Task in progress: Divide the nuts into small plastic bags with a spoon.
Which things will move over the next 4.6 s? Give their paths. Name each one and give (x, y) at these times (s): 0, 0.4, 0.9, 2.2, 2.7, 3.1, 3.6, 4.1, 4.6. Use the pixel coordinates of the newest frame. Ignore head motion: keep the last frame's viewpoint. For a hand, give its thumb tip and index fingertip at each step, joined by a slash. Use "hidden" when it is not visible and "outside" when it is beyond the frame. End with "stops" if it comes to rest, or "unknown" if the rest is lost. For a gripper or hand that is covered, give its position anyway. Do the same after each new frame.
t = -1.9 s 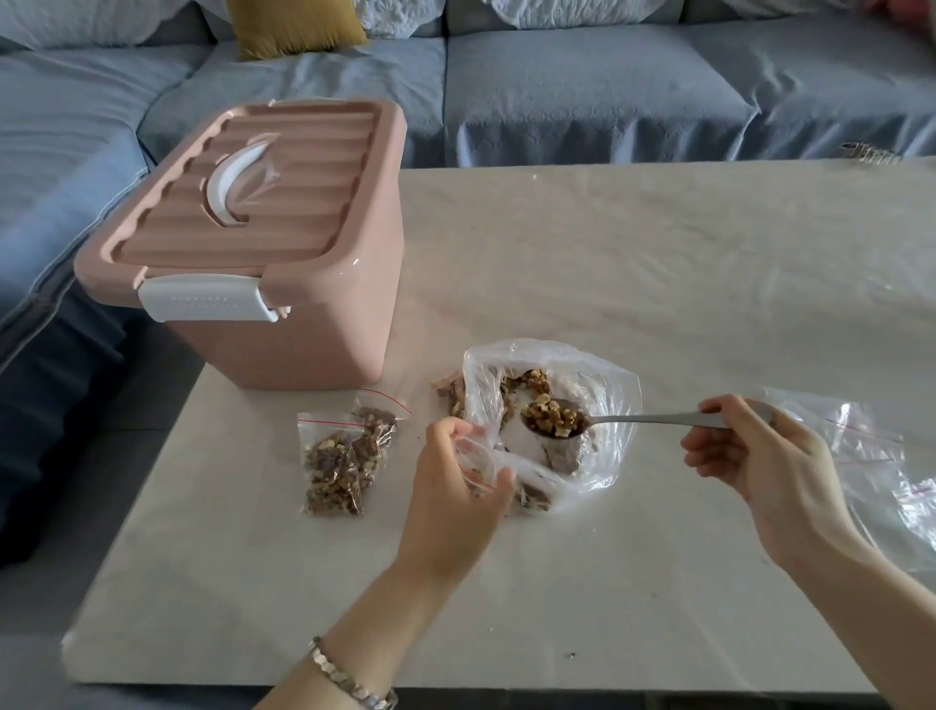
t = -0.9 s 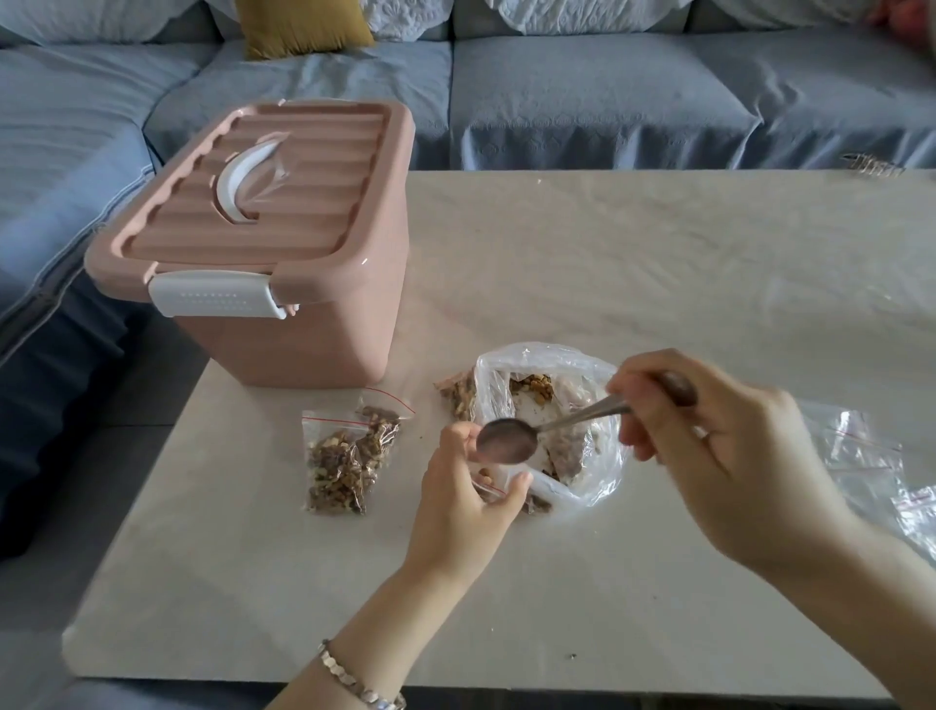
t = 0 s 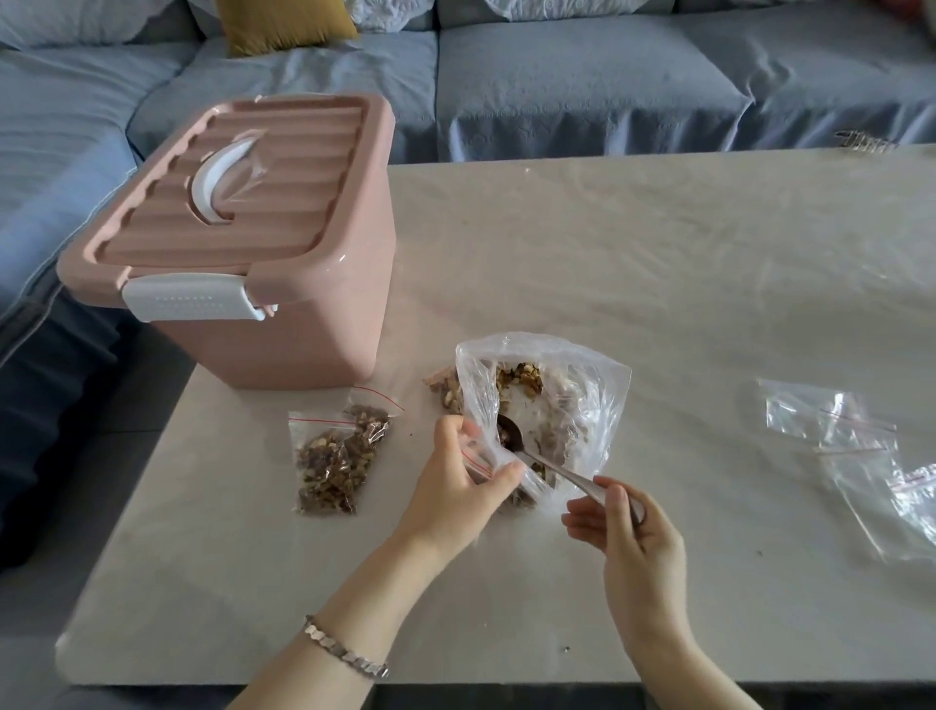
metal spoon: (567, 474) (603, 460) (588, 462) (640, 397) (566, 451) (592, 465) (612, 416) (528, 432) (573, 411)
small clear zip bag: (477, 461) (454, 454) (454, 460) (434, 449) (455, 444) (446, 450) (462, 472) (460, 473) (451, 467)
left hand: (521, 459)/(485, 438) (494, 453)/(461, 426) (495, 464)/(463, 433) (480, 443)/(444, 422) (496, 437)/(458, 414) (490, 450)/(454, 427) (507, 477)/(471, 422) (507, 473)/(473, 437) (502, 469)/(461, 439)
right hand: (615, 486)/(589, 480) (666, 464)/(639, 467) (637, 457)/(610, 463) (713, 387)/(679, 394) (616, 447)/(589, 451) (650, 457)/(623, 463) (698, 384)/(668, 404) (569, 419)/(541, 424) (645, 391)/(604, 402)

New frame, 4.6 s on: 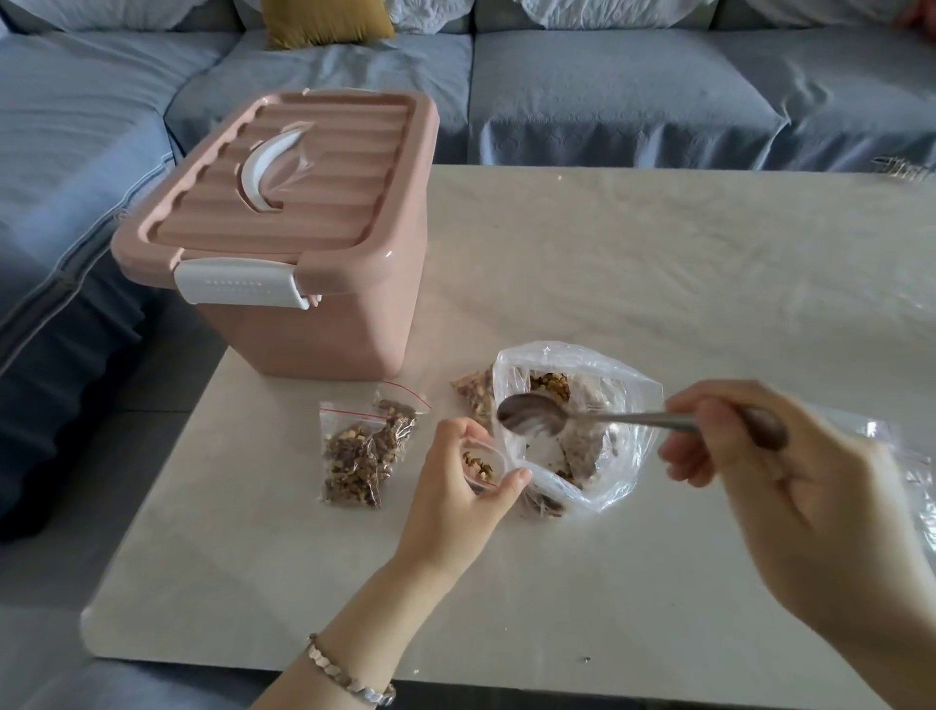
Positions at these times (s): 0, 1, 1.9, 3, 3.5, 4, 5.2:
metal spoon: (632, 419) (629, 461) (649, 440) (622, 435) (634, 466) (647, 486) (647, 486)
small clear zip bag: (483, 467) (485, 457) (484, 463) (463, 462) (415, 445) (426, 469) (416, 439)
left hand: (535, 473)/(494, 440) (526, 460)/(486, 424) (531, 465)/(493, 437) (515, 455)/(471, 439) (452, 427)/(392, 410) (455, 461)/(439, 415) (548, 443)/(555, 454)
right hand: (713, 403)/(663, 411) (692, 454)/(664, 460) (730, 437)/(702, 443) (735, 431)/(673, 434) (696, 473)/(673, 476) (549, 488)/(535, 470) (796, 469)/(788, 447)

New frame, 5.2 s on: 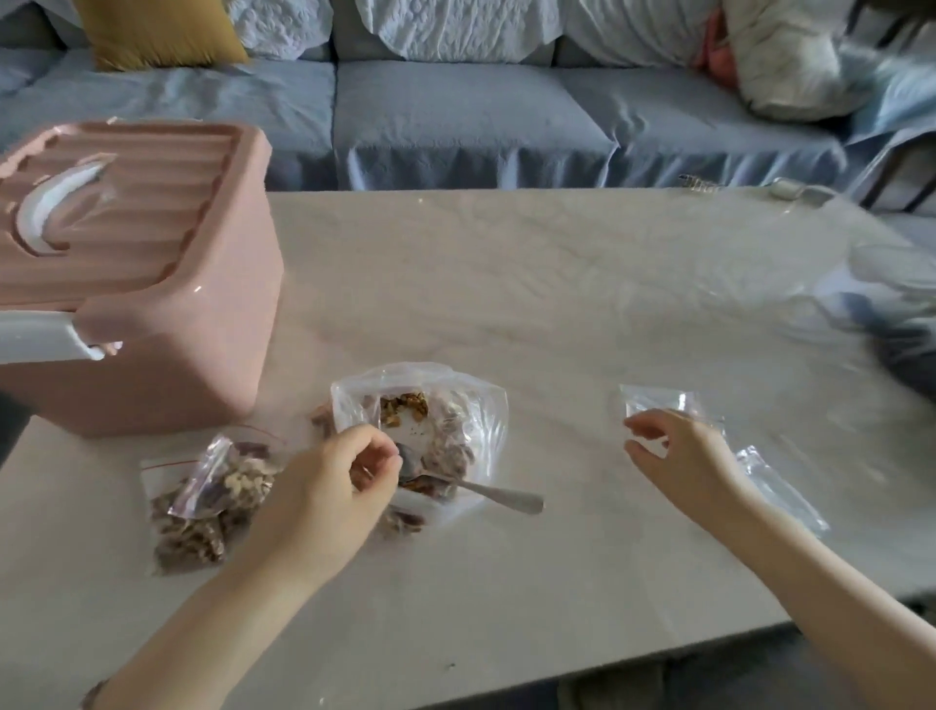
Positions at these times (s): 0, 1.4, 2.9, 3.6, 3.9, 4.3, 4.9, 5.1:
small clear zip bag: (702, 432) (436, 444) (400, 467) (430, 477) (412, 469) (419, 478) (436, 499) (448, 487)
left hand: (393, 462)/(395, 472) (421, 462)/(430, 482) (403, 484)/(425, 488) (437, 468)/(439, 502) (401, 478)/(393, 512) (465, 511)/(424, 422) (443, 500)/(434, 469) (446, 497)/(439, 458)
right hand: (624, 446)/(618, 428) (444, 449)/(446, 443) (387, 512)/(388, 496) (430, 470)/(418, 501) (428, 470)/(424, 503) (446, 475)/(456, 485) (454, 492)/(421, 496) (468, 485)/(415, 473)

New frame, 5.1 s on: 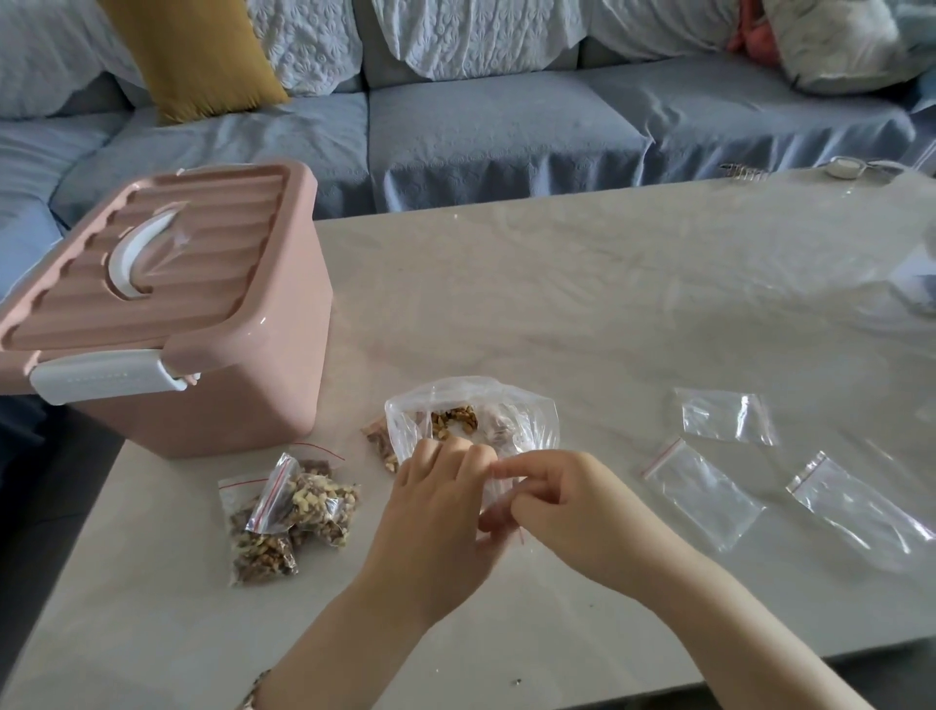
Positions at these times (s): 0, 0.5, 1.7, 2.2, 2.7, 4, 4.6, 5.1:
metal spoon: hidden hidden (517, 470) (512, 424) (520, 473) (568, 456) (456, 471) (489, 445)
small clear zip bag: (499, 501) (461, 504) (397, 486) (403, 492) (397, 494) (414, 519) (427, 524) (417, 523)
left hand: (498, 510)/(488, 472) (473, 510)/(466, 459) (440, 480)/(414, 478) (447, 484)/(420, 483) (439, 487)/(419, 487) (466, 514)/(418, 476) (474, 520)/(437, 491) (463, 517)/(424, 500)
right hand: (518, 499)/(466, 487) (475, 541)/(407, 473) (556, 457)/(543, 471) (537, 455)/(521, 434) (567, 481)/(542, 476) (640, 420)/(606, 445) (473, 410)/(467, 453) (523, 408)/(503, 436)

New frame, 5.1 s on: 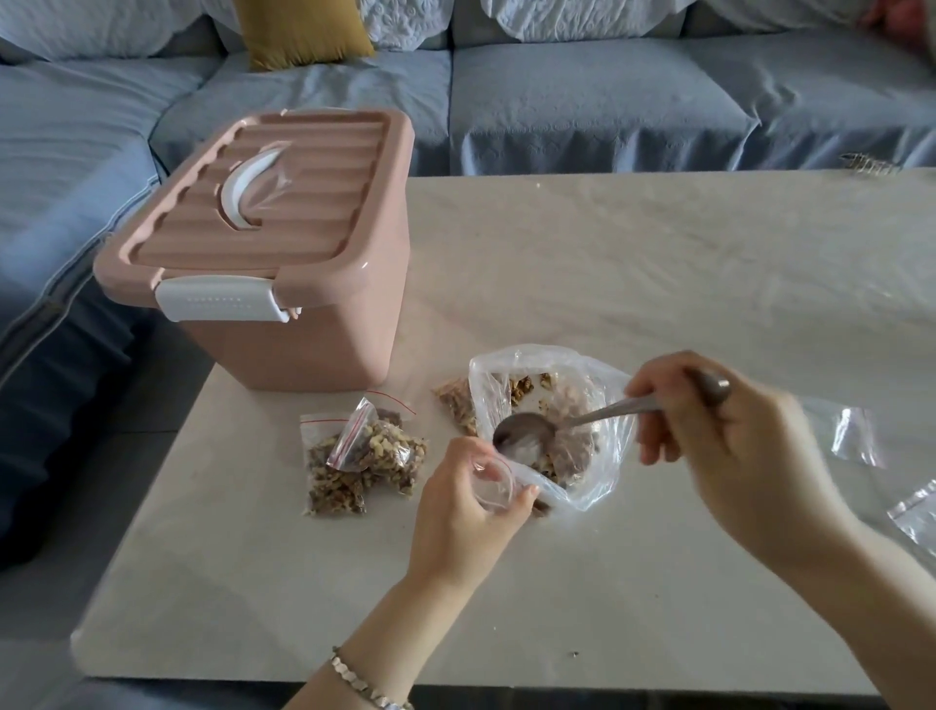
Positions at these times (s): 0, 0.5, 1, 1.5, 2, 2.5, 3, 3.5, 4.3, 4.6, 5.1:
metal spoon: (607, 411) (615, 473) (624, 484) (636, 442) (559, 462) (641, 409) (547, 432) (624, 452) (608, 432) (561, 431) (535, 464)
small clear zip bag: (491, 483) (502, 487) (493, 481) (485, 483) (496, 494) (479, 479) (468, 479) (475, 480) (499, 491) (498, 484) (487, 492)
left hand: (537, 485)/(502, 462) (543, 485)/(508, 467) (537, 483)/(502, 458) (531, 492)/(500, 450) (538, 490)/(501, 461) (525, 479)/(482, 452) (522, 491)/(476, 439) (528, 488)/(483, 459) (543, 486)/(497, 461) stops
right hand: (656, 377)/(621, 405) (669, 455)/(638, 474) (694, 479)/(658, 487) (726, 412)/(689, 435) (587, 440)/(572, 458) (719, 380)/(674, 406) (598, 414)/(572, 424) (689, 438)/(655, 447) (677, 369)/(646, 411) (589, 402)/(568, 419) (557, 446)/(537, 458)

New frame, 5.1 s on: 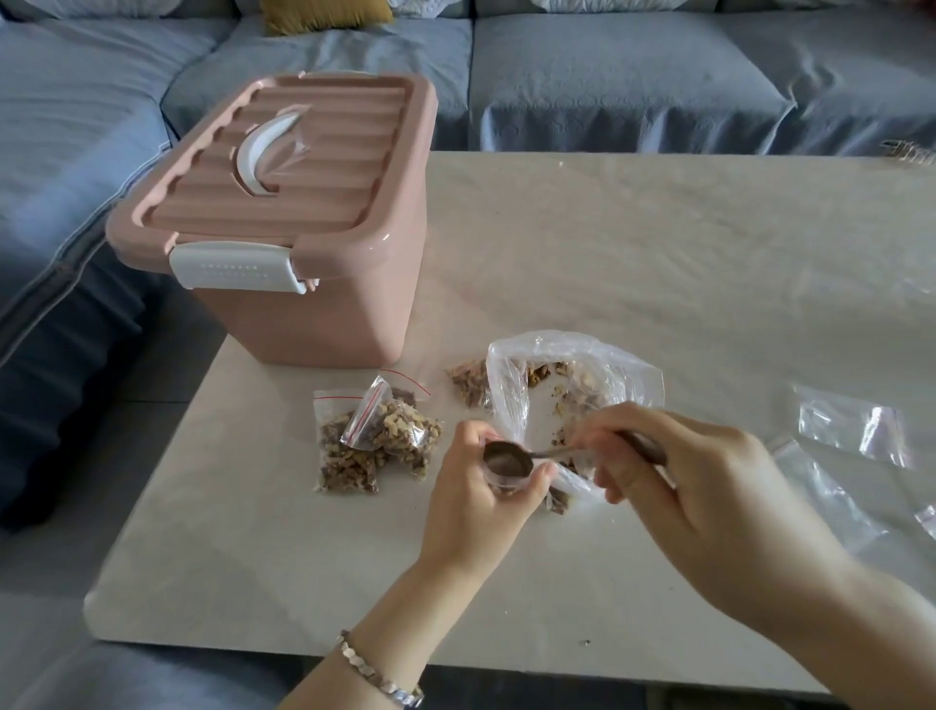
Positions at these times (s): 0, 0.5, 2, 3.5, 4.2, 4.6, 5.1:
metal spoon: (570, 451) (655, 391) (593, 428) (613, 419) (640, 434) (623, 459) (658, 404)
small clear zip bag: (506, 477) (489, 443) (512, 482) (488, 463) (511, 471) (507, 477) (493, 468)
left hand: (557, 471)/(514, 449) (541, 446)/(501, 427) (557, 478)/(514, 453) (534, 469)/(491, 451) (556, 464)/(504, 440) (552, 466)/(509, 446) (538, 469)/(496, 446)
right hand: (598, 433)/(570, 445) (709, 379)/(678, 387) (644, 390)/(606, 424) (669, 403)/(641, 414) (734, 383)/(683, 422) (694, 448)/(642, 459) (726, 391)/(681, 403)

